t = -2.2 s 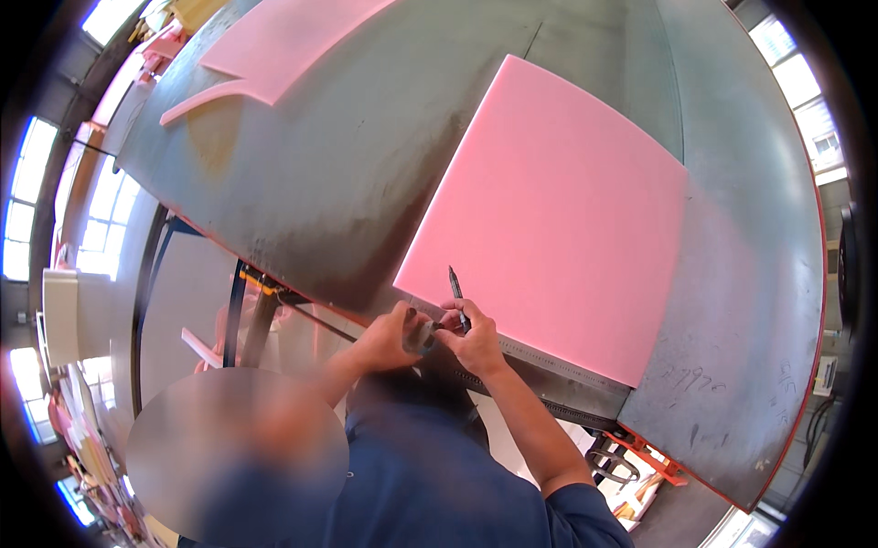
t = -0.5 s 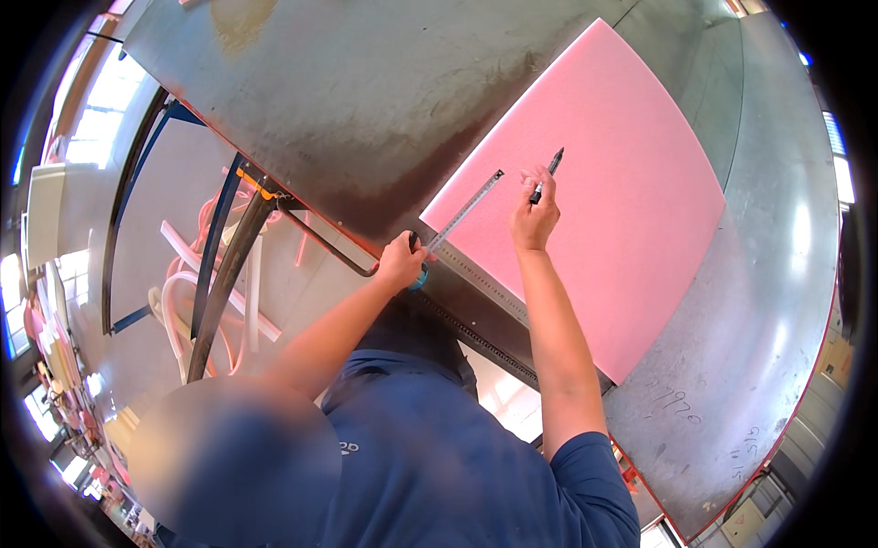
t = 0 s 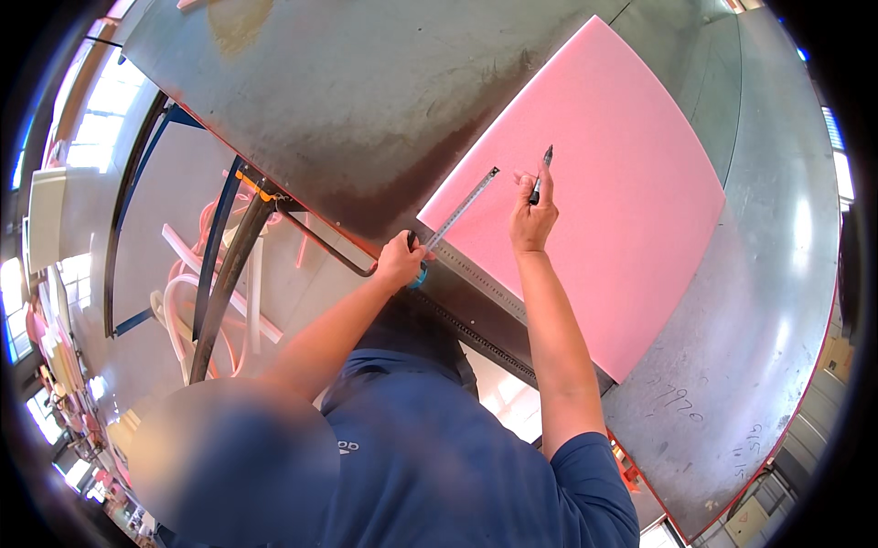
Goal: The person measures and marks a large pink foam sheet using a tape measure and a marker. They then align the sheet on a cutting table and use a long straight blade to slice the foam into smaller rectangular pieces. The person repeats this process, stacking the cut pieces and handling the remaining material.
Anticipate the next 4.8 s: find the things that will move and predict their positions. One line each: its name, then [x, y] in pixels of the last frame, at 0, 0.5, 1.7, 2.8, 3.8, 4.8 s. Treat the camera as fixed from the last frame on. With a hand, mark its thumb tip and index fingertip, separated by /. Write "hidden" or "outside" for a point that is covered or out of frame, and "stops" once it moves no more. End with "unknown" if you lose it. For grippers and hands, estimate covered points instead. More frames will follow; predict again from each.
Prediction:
black marker pen: [542, 174] [533, 173] [523, 169] [524, 176] [481, 179] [361, 94]
tape measure: [416, 264] [416, 264] [419, 265] [411, 256] [383, 160] [379, 163]
left hand: [421, 247]/[411, 250] [421, 247]/[411, 250] [420, 249]/[411, 254] [411, 236]/[404, 244] [416, 178]/[400, 174] [351, 115]/[332, 113]
right hand: [528, 178]/[539, 159] [527, 171]/[534, 160] [528, 158]/[522, 172] [528, 167]/[526, 179] [498, 174]/[491, 182] [511, 261]/[522, 256]

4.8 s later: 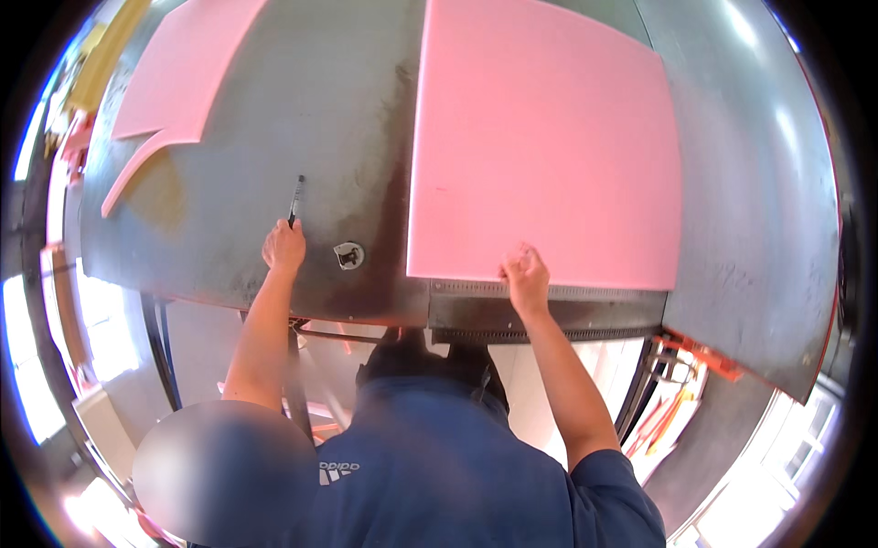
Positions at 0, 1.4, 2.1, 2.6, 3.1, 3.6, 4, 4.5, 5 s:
large pink foam sheet: [546, 148] [561, 132] [554, 119] [552, 142] [551, 140] [556, 146] [558, 147] [560, 152] [565, 161]
sliding metal cutting table: [364, 96] outside outside outside [386, 36] outside outside outside [402, 8]
left hand: [301, 223]/[286, 230] [404, 186]/[394, 165] [402, 188]/[396, 169] [403, 181]/[396, 160] [402, 175]/[398, 154] [403, 175]/[399, 153] unknown
right hand: [505, 259]/[514, 246] [526, 273]/[549, 254] [527, 272]/[551, 252] [532, 265]/[556, 245] [537, 257]/[562, 238] [535, 258]/[562, 240] stops

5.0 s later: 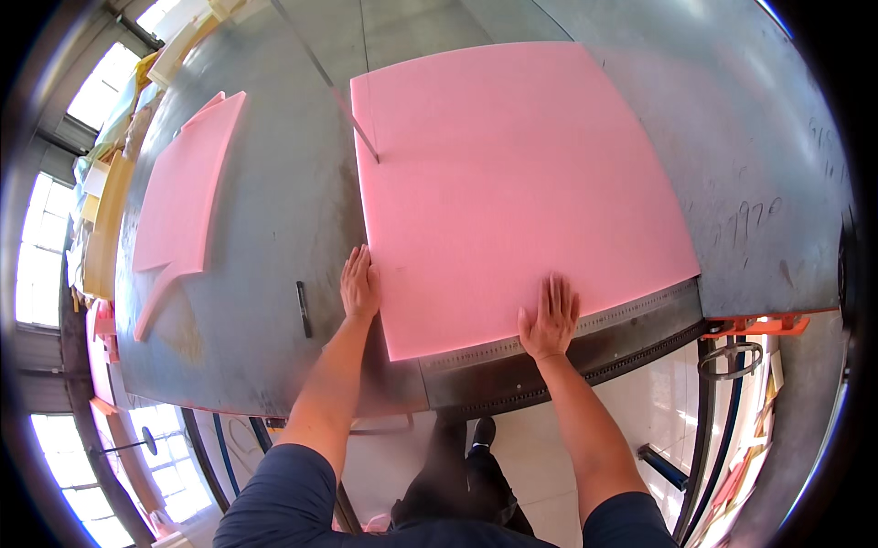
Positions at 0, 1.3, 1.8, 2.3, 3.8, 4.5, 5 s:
large pink foam sheet: [519, 189] [518, 247] [519, 262] [519, 271] [504, 266] [480, 215] [464, 192]
sliding metal cutting table: [329, 110] [316, 144] [317, 156] [314, 160] [309, 156] [305, 123] [299, 111]
left hand: [371, 267]/[365, 249] [358, 263]/[351, 246] [355, 261]/[348, 244] [354, 260]/[348, 244] [356, 274]/[352, 257] [363, 281]/[357, 263] [368, 284]/[361, 265]

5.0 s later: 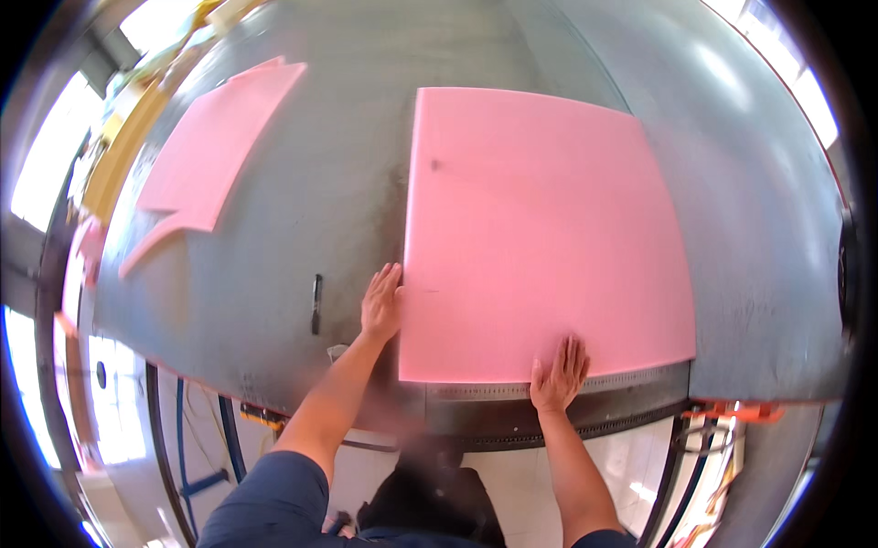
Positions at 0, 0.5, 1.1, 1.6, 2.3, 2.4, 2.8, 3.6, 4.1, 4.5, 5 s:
large pink foam sheet: [549, 233] [528, 235] stops
black marker pen: [317, 304] [317, 304] [318, 300] [299, 436] outside outside outside hidden hidden hidden hidden
tape measure: [336, 353] [336, 353] [336, 353] [336, 353] [255, 444] [252, 489] outside hidden hidden hidden hidden
pink foam strip: hidden hidden hidden hidden hidden hidden hidden [375, 206] [375, 206] [387, 186] [385, 167]
sliding metal cutting table: [391, 96] [352, 127] [359, 99] stops
left hand: [402, 286]/[398, 266] [409, 287]/[402, 266] [327, 313]/[318, 309] [304, 439]/[295, 438] outside outside outside [295, 507]/[288, 499] [350, 360]/[335, 349] [397, 266]/[386, 273] [390, 263]/[390, 268]
right hand: [540, 360]/[568, 336] [544, 356]/[569, 332] [555, 350]/[576, 325] [392, 369]/[389, 319] [275, 443]/[267, 422] [268, 487]/[261, 468] [293, 546]/[283, 533] [449, 476]/[456, 466] [549, 473]/[549, 471] [500, 364]/[504, 347] [395, 257]/[400, 253]

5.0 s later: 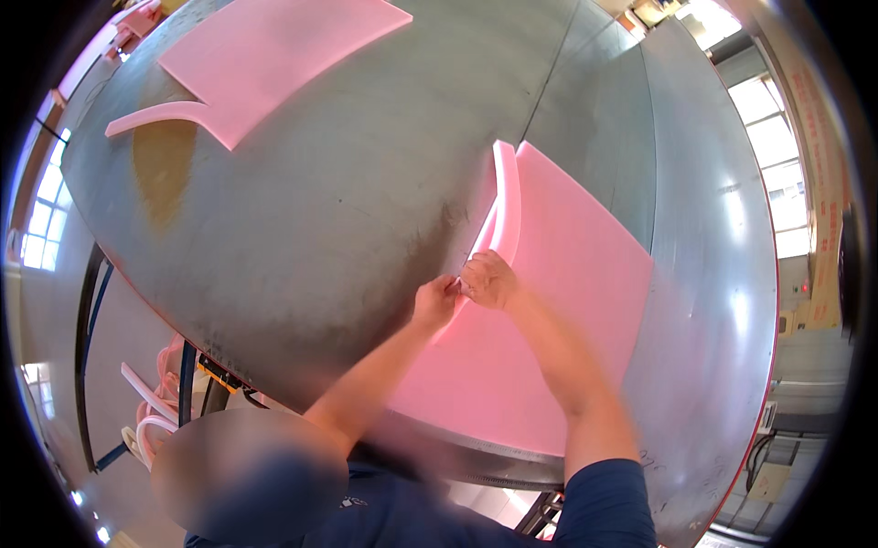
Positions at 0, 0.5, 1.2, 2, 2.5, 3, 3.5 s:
large pink foam sheet: [556, 301] [556, 301] [535, 307] [485, 303] [480, 299] [462, 284] [463, 279]
pink foam strip: [502, 212] [413, 250] hidden hidden hidden hidden hidden
long pink foam strip: hidden hidden hidden [568, 366] [562, 377] [559, 391] [563, 409]
left hand: [462, 284]/[457, 286] [380, 276]/[369, 243] [148, 353]/[128, 339] [408, 438]/[407, 420] [503, 425]/[505, 405] [483, 420]/[480, 405] [489, 405]/[487, 402]
right hand: [466, 281]/[470, 279] [351, 352]/[352, 308] [543, 433]/[538, 436] [489, 434]/[486, 432] [532, 404]/[528, 403] [519, 420]/[524, 417] [506, 401]/[506, 400]

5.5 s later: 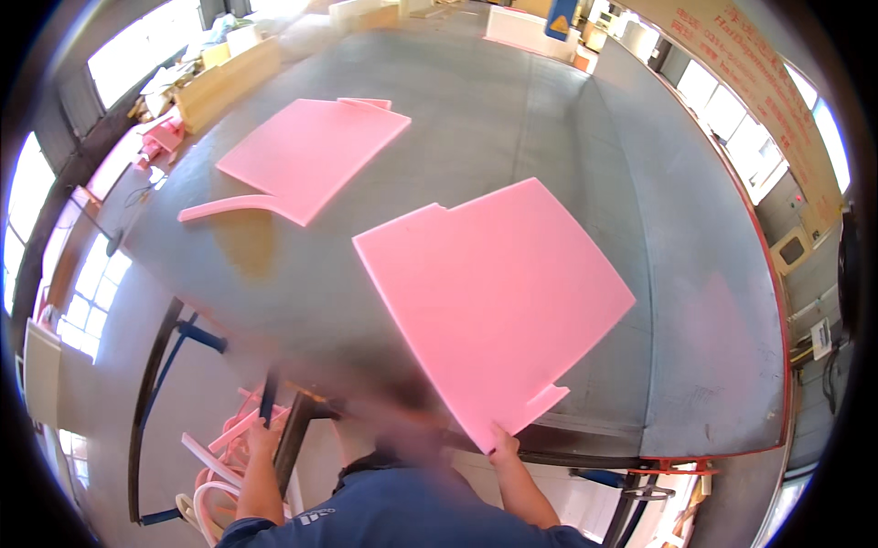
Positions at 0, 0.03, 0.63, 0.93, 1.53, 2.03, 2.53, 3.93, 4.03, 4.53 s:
large pink foam sheet: [497, 301] [493, 300] [530, 301] stops
pink foam sheet: [313, 151] [313, 151] [313, 151] [313, 151] [288, 198] [321, 233] [338, 232] [243, 215] [234, 176] [297, 4]
curved pink foam strip: [226, 204] [226, 204] [226, 204] [226, 204] [220, 241] [268, 331] [317, 341] hidden hidden hidden
left hand: [278, 428]/[262, 422] [283, 427]/[269, 420] [283, 339]/[268, 330] [280, 333]/[266, 321] [266, 306]/[239, 296] [317, 323]/[315, 309] [317, 338]/[317, 335] [202, 194]/[207, 177] [161, 149]/[163, 135] [84, 137]/[85, 120]
right hand: [495, 421]/[500, 420] [500, 419]/[505, 416] [516, 358]/[523, 354] [333, 255]/[339, 260] [340, 234]/[343, 238] [384, 313]/[398, 277] [379, 280]/[382, 286] [358, 275]/[392, 257] [408, 211]/[461, 184] outside

